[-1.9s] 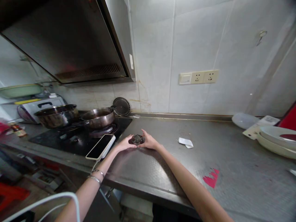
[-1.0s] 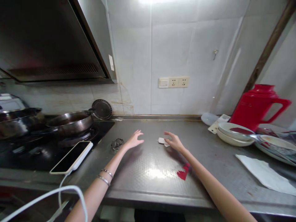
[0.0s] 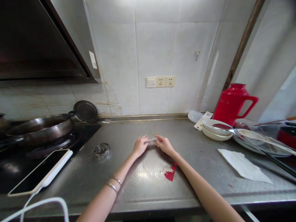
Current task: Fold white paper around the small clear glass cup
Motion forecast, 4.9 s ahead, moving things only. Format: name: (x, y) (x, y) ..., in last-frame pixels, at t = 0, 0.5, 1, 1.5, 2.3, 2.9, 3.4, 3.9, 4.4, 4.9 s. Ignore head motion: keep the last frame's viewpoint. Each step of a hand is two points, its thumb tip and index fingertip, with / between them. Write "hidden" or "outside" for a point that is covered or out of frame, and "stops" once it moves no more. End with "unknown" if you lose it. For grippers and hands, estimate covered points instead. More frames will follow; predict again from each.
small clear glass cup: (102, 150) (102, 150) (102, 150) (102, 150) (102, 150) (101, 151) (101, 149) (136, 138) (154, 141) (153, 143)
small folded white paper: (152, 140) (150, 144) (128, 148) (95, 168) (100, 158) (98, 159) (99, 158) (136, 145) (155, 147) (154, 149)
left hand: (149, 142)/(151, 141) (149, 142)/(148, 140) (123, 151)/(127, 146) (89, 163)/(96, 160) (103, 163)/(94, 149) (103, 158)/(101, 149) (103, 158)/(103, 148) (138, 147)/(137, 137) (155, 150)/(154, 139) (154, 152)/(153, 141)
right hand: (156, 140)/(153, 136) (152, 141)/(153, 144) (134, 147)/(132, 147) (108, 157)/(106, 157) (110, 154)/(108, 147) (102, 162)/(102, 145) (103, 160)/(103, 147) (138, 147)/(137, 134) (155, 150)/(155, 137) (154, 152)/(154, 139)

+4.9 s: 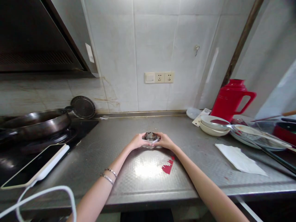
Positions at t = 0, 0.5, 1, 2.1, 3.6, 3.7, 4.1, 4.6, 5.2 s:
small folded white paper: (152, 142) (151, 143) (151, 143) (152, 129) (151, 138) stops
left hand: (151, 146)/(151, 136) (151, 147)/(151, 136) (151, 147)/(151, 137) (145, 129)/(142, 123) (154, 147)/(147, 129) (154, 146)/(147, 129) (154, 146)/(147, 131) stops
right hand: (152, 146)/(151, 134) (152, 147)/(151, 136) (152, 148)/(151, 135) (159, 132)/(159, 132) (155, 138)/(152, 140) (157, 141)/(153, 143) (158, 144)/(151, 144) (156, 144)/(148, 139) (156, 144)/(147, 142)

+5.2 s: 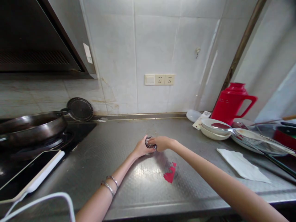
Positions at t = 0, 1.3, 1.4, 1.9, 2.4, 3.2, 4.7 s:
small clear glass cup: (150, 142) (150, 143) (150, 143) (150, 143) (150, 142) (149, 136) (148, 136)
small folded white paper: (151, 144) (150, 145) (150, 145) (150, 145) (150, 143) (148, 137) (148, 139)
left hand: (155, 151)/(149, 136) (154, 150)/(150, 138) (155, 150)/(150, 138) (154, 150)/(150, 137) (154, 151)/(149, 136) (147, 126)/(150, 134) (146, 128)/(148, 129)
right hand: (157, 149)/(148, 148) (156, 149)/(148, 147) (156, 148)/(149, 146) (155, 150)/(147, 147) (156, 151)/(152, 148) (154, 142)/(151, 143) (153, 146)/(146, 143)

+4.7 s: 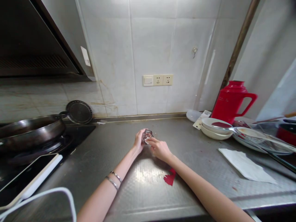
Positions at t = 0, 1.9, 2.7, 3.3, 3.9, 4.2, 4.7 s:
right hand: (152, 147)/(145, 144) (146, 146)/(145, 147) (153, 144)/(147, 143) (147, 144)/(147, 146) (153, 145)/(148, 146) (146, 144)/(143, 143) (153, 145)/(147, 144)

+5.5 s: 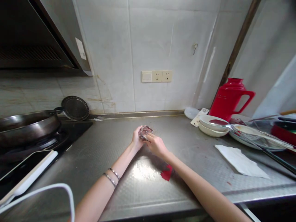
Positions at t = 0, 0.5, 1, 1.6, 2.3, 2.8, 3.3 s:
left hand: (142, 126)/(146, 127) (143, 127)/(150, 132) (142, 125)/(147, 127) (145, 128)/(149, 132) (142, 125)/(147, 126) (142, 126)/(146, 128) unknown
right hand: (145, 141)/(143, 140) (151, 143)/(145, 143) (144, 142)/(143, 141) (151, 143)/(146, 144) (146, 141)/(145, 141) (149, 141)/(146, 141) (143, 142)/(143, 143)

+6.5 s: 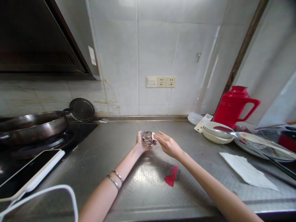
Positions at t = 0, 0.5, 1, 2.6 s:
small folded white paper: (154, 136) (152, 140) (146, 141) (147, 131)
right hand: (161, 141)/(152, 138) (159, 146)/(149, 142) (154, 146)/(143, 140) (153, 138)/(145, 136)

